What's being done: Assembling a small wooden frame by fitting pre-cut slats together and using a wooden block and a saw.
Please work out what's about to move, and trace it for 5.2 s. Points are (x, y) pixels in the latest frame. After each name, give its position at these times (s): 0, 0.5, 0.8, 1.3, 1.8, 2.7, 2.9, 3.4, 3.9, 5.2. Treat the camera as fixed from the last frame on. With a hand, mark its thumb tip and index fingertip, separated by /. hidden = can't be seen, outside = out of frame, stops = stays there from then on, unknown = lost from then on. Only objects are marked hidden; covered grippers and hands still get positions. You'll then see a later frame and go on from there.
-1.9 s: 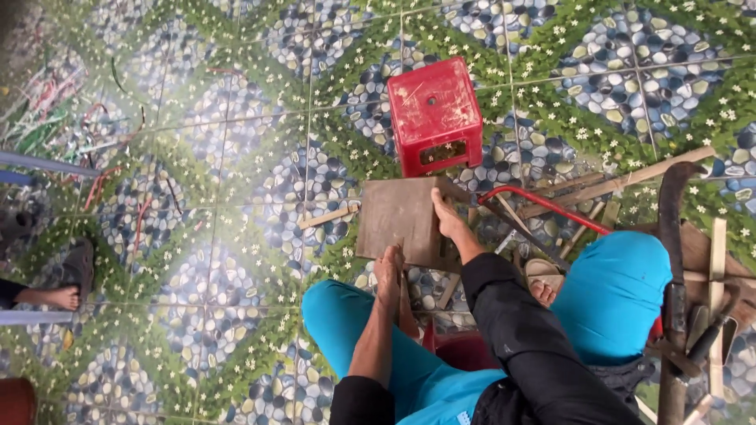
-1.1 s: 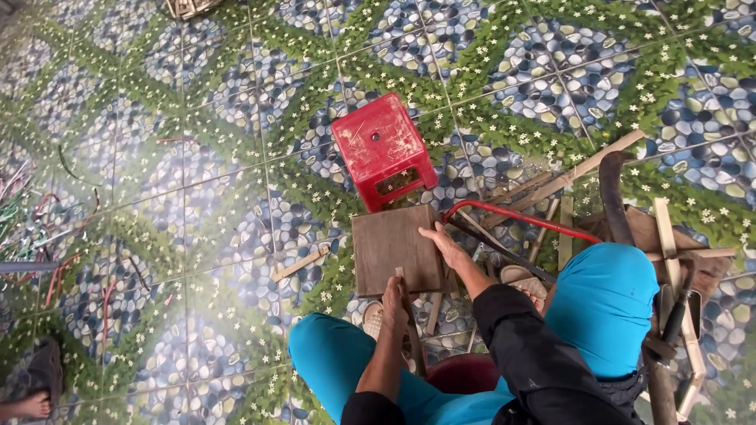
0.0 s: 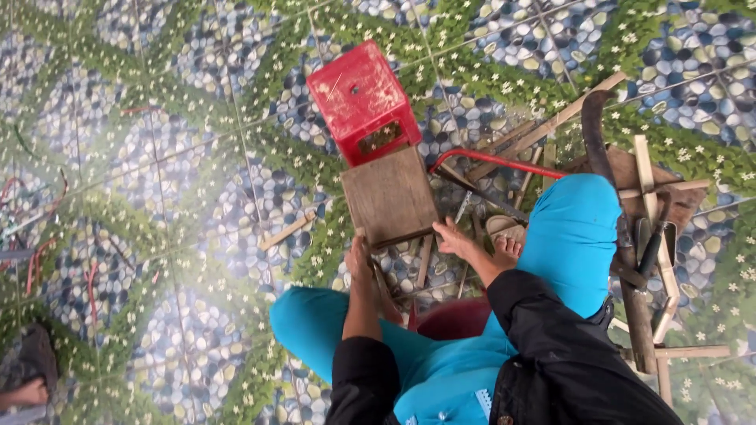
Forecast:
left hand: (358, 235)/(364, 234) (379, 227)/(375, 239) (389, 230)/(387, 241) (375, 238)/(385, 252) (369, 245)/(379, 257) (365, 246)/(375, 256) (367, 245)/(375, 253) (371, 243)/(378, 252) (369, 239)/(379, 249) (366, 245)/(374, 253)
right hand: (431, 219)/(449, 219) (431, 212)/(453, 206) (439, 217)/(456, 199) (460, 268)/(463, 262) (435, 246)/(436, 247) (431, 233)/(429, 232) (445, 227)/(440, 226) (457, 224)/(451, 224) stops

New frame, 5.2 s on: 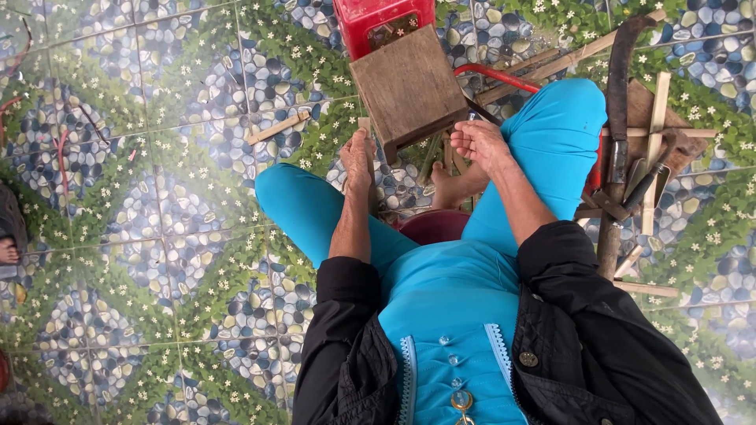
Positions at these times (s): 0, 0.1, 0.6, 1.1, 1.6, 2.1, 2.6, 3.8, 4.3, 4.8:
left hand: (363, 131)/(369, 142) (363, 132)/(368, 143) (357, 135)/(365, 146) (359, 135)/(364, 144) (368, 127)/(376, 141) (372, 126)/(379, 137) (366, 126)/(372, 136) (373, 122)/(379, 133) stops
right hand: (464, 125)/(458, 125) (462, 125)/(456, 124) (456, 130)/(449, 125) (459, 128)/(450, 123) (459, 124)/(452, 120) (446, 112)/(436, 109) (443, 98)/(433, 94) (438, 101)/(429, 97) (437, 103)/(428, 99) (464, 53)/(454, 44)

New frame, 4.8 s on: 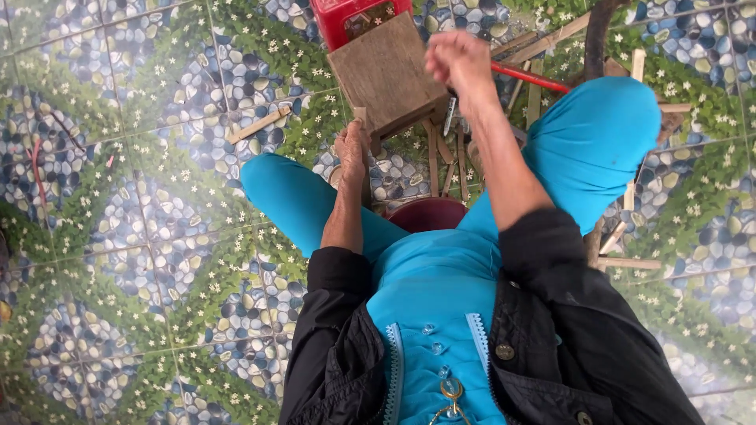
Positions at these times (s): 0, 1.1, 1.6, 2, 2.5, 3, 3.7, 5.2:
flat brown wooden slat: (364, 157) (363, 156) (381, 119) (392, 109) (396, 107) (398, 105) (396, 110) (421, 114)
green bamboo slat with pale underside: (462, 165) (494, 20) (414, 77) (406, 106) (409, 101) (410, 102) (409, 109) (440, 109)
left hand: (359, 122)/(357, 141) (356, 118)/(353, 142) (373, 70)/(381, 78) (385, 59)/(385, 75) (390, 53)/(395, 65) (394, 49)/(397, 64) (393, 62)/(402, 76) (432, 61)/(434, 75)
right hand: (441, 50)/(430, 41) (480, 7)/(486, 15) (413, 52)/(409, 46) (401, 77)/(405, 48) (404, 73)/(399, 52) (406, 69)/(398, 56) (405, 80)/(398, 57) (435, 87)/(428, 60)

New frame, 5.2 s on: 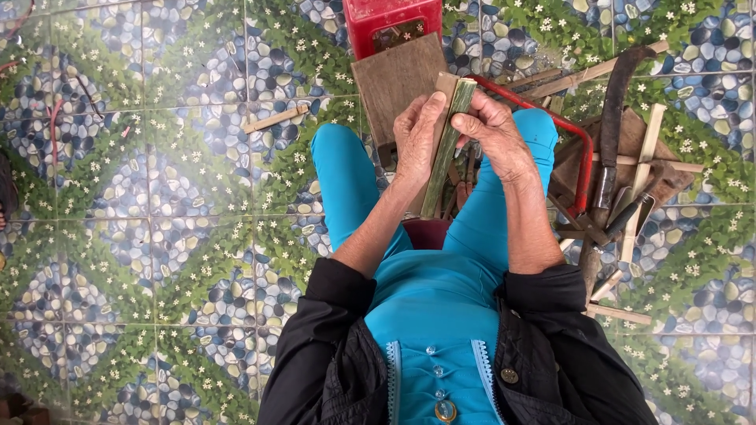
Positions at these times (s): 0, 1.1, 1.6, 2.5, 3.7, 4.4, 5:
flat brown wooden slat: (432, 142) (374, 145) (386, 146) (409, 149) (401, 159) (405, 164) (432, 178)
green bamboo slat with pale underside: (448, 148) (458, 189) (454, 184) stops
red-framed hacksaw: (549, 118) (549, 118) (549, 118) (546, 132) (553, 114) (721, 88) (460, 52)
left hand: (450, 93)/(450, 105) (354, 99)/(365, 111) (368, 98)/(381, 112) (397, 101)/(405, 115) (385, 109)/(396, 124) (396, 116)/(412, 131) (441, 135)/(455, 136)
right hand: (450, 118)/(447, 90) (466, 157)/(477, 154) (475, 151)/(485, 144) (571, 226)/(587, 218) (574, 214)/(593, 214) (612, 161)/(600, 153) (467, 191)/(440, 209)

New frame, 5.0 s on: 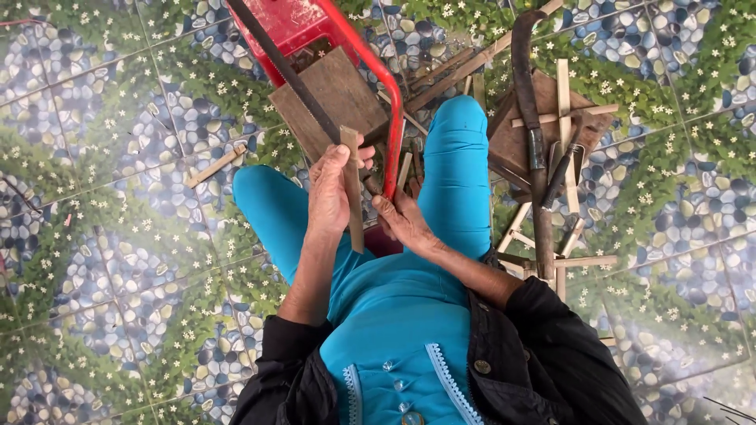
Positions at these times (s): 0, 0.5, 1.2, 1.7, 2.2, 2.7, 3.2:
small brown wooden stool: (327, 104) (327, 104) (327, 104) (327, 104) (322, 106) (323, 105) (344, 118)
flat brown wooden slat: (353, 189) (348, 192) (335, 197) (357, 179) (338, 193) (315, 182) (337, 193)
red-framed hacksaw: (337, 65) (330, 73) (444, 52) (455, 39) (446, 42) (438, 36) (430, 28)
left hand: (346, 147)/(363, 143) (326, 145)/(347, 136) (302, 156)/(320, 159) (319, 150)/(331, 152) (306, 163)/(308, 169) (301, 142)/(312, 148) (325, 155)/(335, 163)
right hand: (394, 190)/(376, 214) (377, 190)/(366, 208) (424, 149)/(437, 143) (440, 164)/(447, 182) (441, 170)/(449, 182) (438, 177)/(445, 182) (440, 177)/(447, 182)

